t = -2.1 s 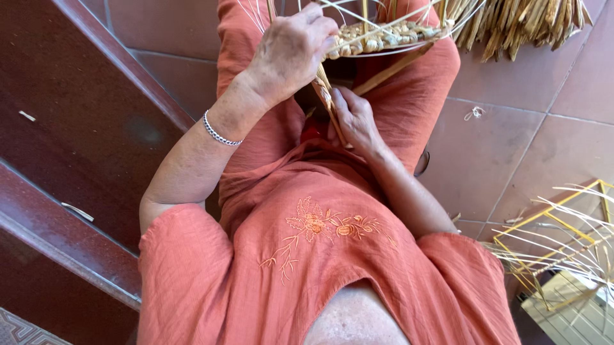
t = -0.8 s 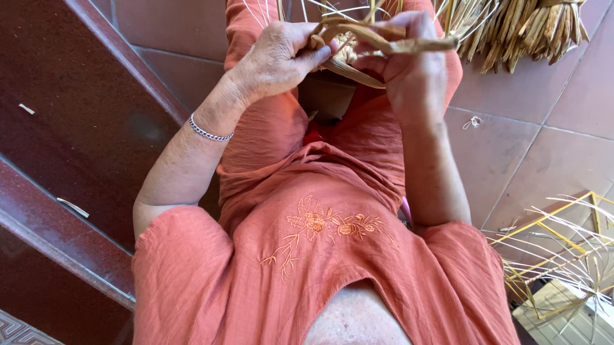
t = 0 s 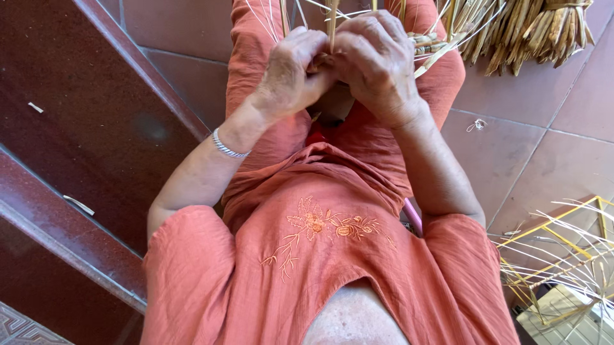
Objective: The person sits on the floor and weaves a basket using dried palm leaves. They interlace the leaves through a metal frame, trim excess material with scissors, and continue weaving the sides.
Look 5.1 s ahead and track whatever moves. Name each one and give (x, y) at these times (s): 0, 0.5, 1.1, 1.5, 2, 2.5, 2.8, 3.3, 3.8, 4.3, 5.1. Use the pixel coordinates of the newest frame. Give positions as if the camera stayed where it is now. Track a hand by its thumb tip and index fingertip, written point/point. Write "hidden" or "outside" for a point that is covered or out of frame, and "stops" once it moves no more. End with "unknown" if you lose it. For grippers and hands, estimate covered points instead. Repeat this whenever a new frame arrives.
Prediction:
woven basket on metal frame: (417, 40) (367, 39) (373, 46) (377, 43) (375, 44) (374, 44) (373, 44) (359, 47) (367, 46) (358, 42) (374, 43)
dried palm leaf strand: (332, 24) (236, 46) (332, 88) (344, 95) (345, 94) (337, 75) (337, 82) (350, 42) (358, 36) (367, 44) (382, 71)
left hand: (331, 63)/(327, 51) (324, 58)/(313, 54) (330, 37)/(321, 28) (327, 32)/(335, 27) (353, 50)/(344, 46) (347, 47)/(338, 40) (349, 47)/(341, 40) (335, 64)/(345, 48) (346, 68)/(341, 59) (344, 57)/(335, 45) (344, 32)/(337, 41)
right hand: (335, 52)/(338, 43) (347, 54)/(345, 48) (342, 83)/(338, 88) (375, 58)/(369, 59) (371, 58)/(372, 67) (346, 91)/(350, 76) (355, 110)/(355, 106) (383, 31)/(379, 29) (364, 20)/(383, 21) (373, 53)/(389, 43) (419, 76)/(435, 91)

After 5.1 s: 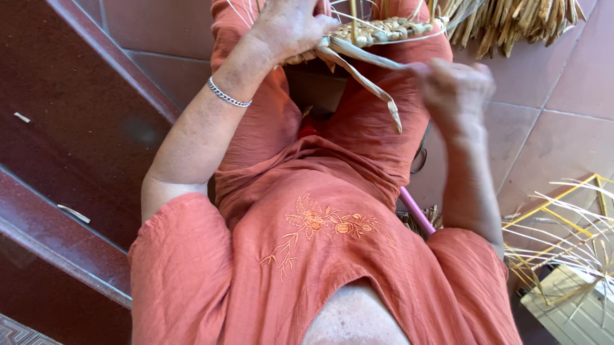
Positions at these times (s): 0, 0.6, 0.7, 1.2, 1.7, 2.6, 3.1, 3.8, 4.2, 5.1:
woven basket on metal frame: (365, 31) (359, 30) (355, 32) (349, 30) (346, 31) (350, 30) (346, 34) (351, 31) (339, 31) (285, 57)
dried palm leaf strand: (374, 59) (355, 55) (350, 52) (364, 53) (351, 41) (355, 58) (371, 64) (354, 74) (369, 74) (313, 118)
left hand: (333, 21)/(326, 31) (332, 26)/(322, 24) (328, 29)/(320, 32) (324, 55)/(340, 32) (325, 32)/(330, 2) (331, 24)/(327, 11) (327, 38)/(335, 34) (328, 51)/(336, 34) (263, 51)/(252, 27) (202, 91)/(198, 84)
right hand: (412, 63)/(430, 78) (352, 76)/(353, 71) (369, 52)/(373, 53) (376, 32)/(385, 28) (373, 25)/outside (373, 17)/outside (343, 11)/(333, 0) (358, 54)/(369, 50) (403, 42)/(413, 36) (350, 82)/(358, 78)

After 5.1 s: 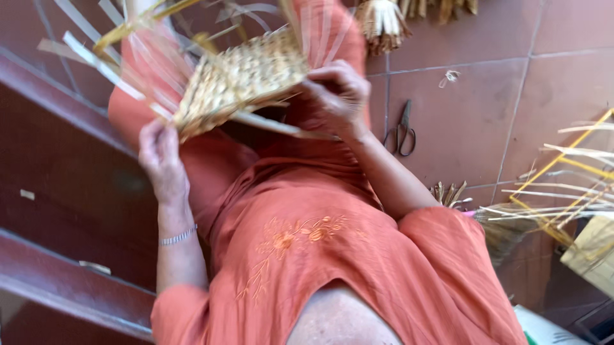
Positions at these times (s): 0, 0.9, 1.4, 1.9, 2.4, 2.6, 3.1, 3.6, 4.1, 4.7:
woven basket on metal frame: (235, 77) (225, 96) (232, 77) (231, 70) (224, 74) (227, 74) (233, 68) (233, 68) (240, 67) (234, 63)
dried palm leaf strand: (278, 127) (277, 166) (288, 136) (294, 119) (289, 152) (299, 142) (314, 121) (290, 63) (270, 61) (292, 61)
long dried palm leaf: hidden (404, 8) (461, 39) (447, 13) (340, 94) (346, 91) (363, 97) (354, 116) (290, 114) (314, 126)
left hand: (171, 128)/(166, 122) (158, 160)/(148, 152) (170, 126)/(163, 123) (227, 113)/(225, 109) (255, 119)/(253, 109) (257, 114)/(254, 106) (262, 88)/(262, 75) (265, 94)/(261, 78) (268, 86)/(251, 77) (275, 85)/(267, 80)
right hand: (303, 83)/(310, 77) (398, 13)/(406, 17) (472, 86)/(481, 78) (420, 51)/(427, 20) (262, 95)/(253, 91) (260, 87)/(261, 84) (291, 112)/(287, 85) (290, 108)/(287, 99) (305, 84)/(300, 92) (269, 80)/(267, 70)

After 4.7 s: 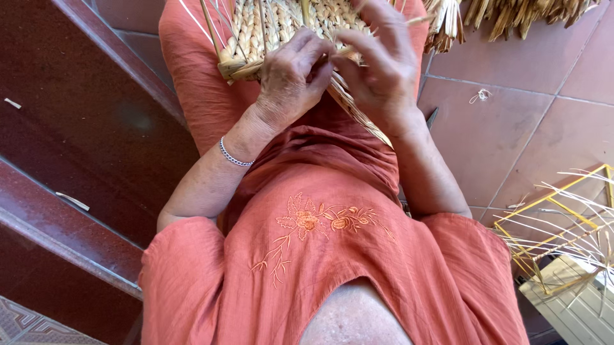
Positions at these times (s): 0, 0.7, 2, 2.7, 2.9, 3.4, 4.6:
woven basket on metal frame: (297, 24) (296, 26) (296, 24) (291, 27) (293, 28) (277, 34) (275, 36)
dried palm leaf strand: (369, 40) (366, 76) (361, 69) (374, 91) (356, 84) hidden hidden
long dried palm leaf: (360, 115) (338, 98) (479, 131) (438, 121) (437, 83) (347, 94) (348, 92)
left hand: (332, 61)/(328, 53) (325, 60)/(317, 58) (332, 51)/(335, 52) (339, 57)/(341, 41) (336, 73)/(335, 64) (343, 45)/(332, 40) (352, 48)/(351, 45)
right hand: (340, 54)/(346, 42) (349, 71)/(362, 74) (378, 67)/(390, 67) (375, 56)/(385, 50) (351, 61)/(380, 59) (354, 71)/(360, 85) (339, 90)/(363, 86)

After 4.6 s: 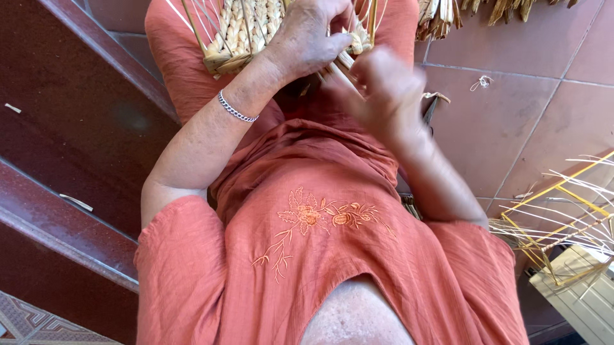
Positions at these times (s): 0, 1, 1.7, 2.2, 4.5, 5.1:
woven basket on metal frame: (269, 27) (280, 25) (272, 23) (271, 21) (300, 14) (295, 4)
long dried palm leaf: (345, 81) (386, 108) (349, 71) (362, 93) (370, 126) (379, 107)
left hand: (349, 36)/(347, 32) (352, 55)/(352, 39) (345, 34)/(334, 27) (319, 14)/(318, 5) (311, 50)/(305, 34) (327, 26)/(325, 13)
right hand: (336, 80)/(361, 74) (365, 51)/(376, 43) (355, 57)/(373, 59) (353, 42)/(372, 45) (474, 17)/outside (477, 55)/(488, 47)

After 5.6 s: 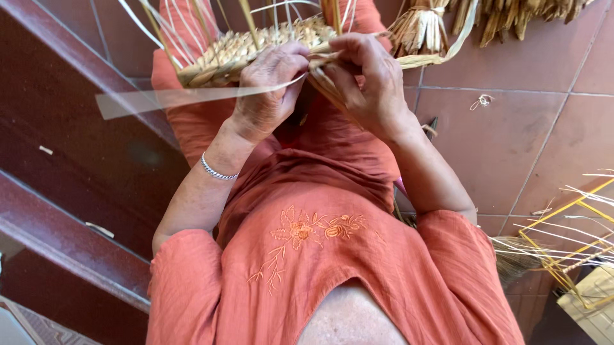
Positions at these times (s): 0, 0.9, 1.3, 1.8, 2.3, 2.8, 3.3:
woven basket on metal frame: (259, 48) (245, 48) (248, 48) (254, 45) (256, 46) (261, 48) (256, 50)
long dried palm leaf: (328, 91) (330, 81) (367, 61) (346, 50) (375, 60) (365, 75) (371, 76)
long pale dried palm leaf: (427, 59) (430, 51) (397, 45) (441, 45) (446, 38) (436, 52) (427, 67)
left hand: (305, 70)/(304, 63) (310, 23)/outside (320, 39)/(332, 38) (318, 27)/(313, 10) (319, 31)/(327, 33) (325, 44)/(333, 27) (321, 61)/(331, 32)
right hand: (325, 67)/(333, 48) (331, 71)/(338, 60) (380, 74)/(388, 67) (350, 18)/(350, 10) outside/(356, 1) (422, 4)/(400, 29) (502, 54)/(488, 52)

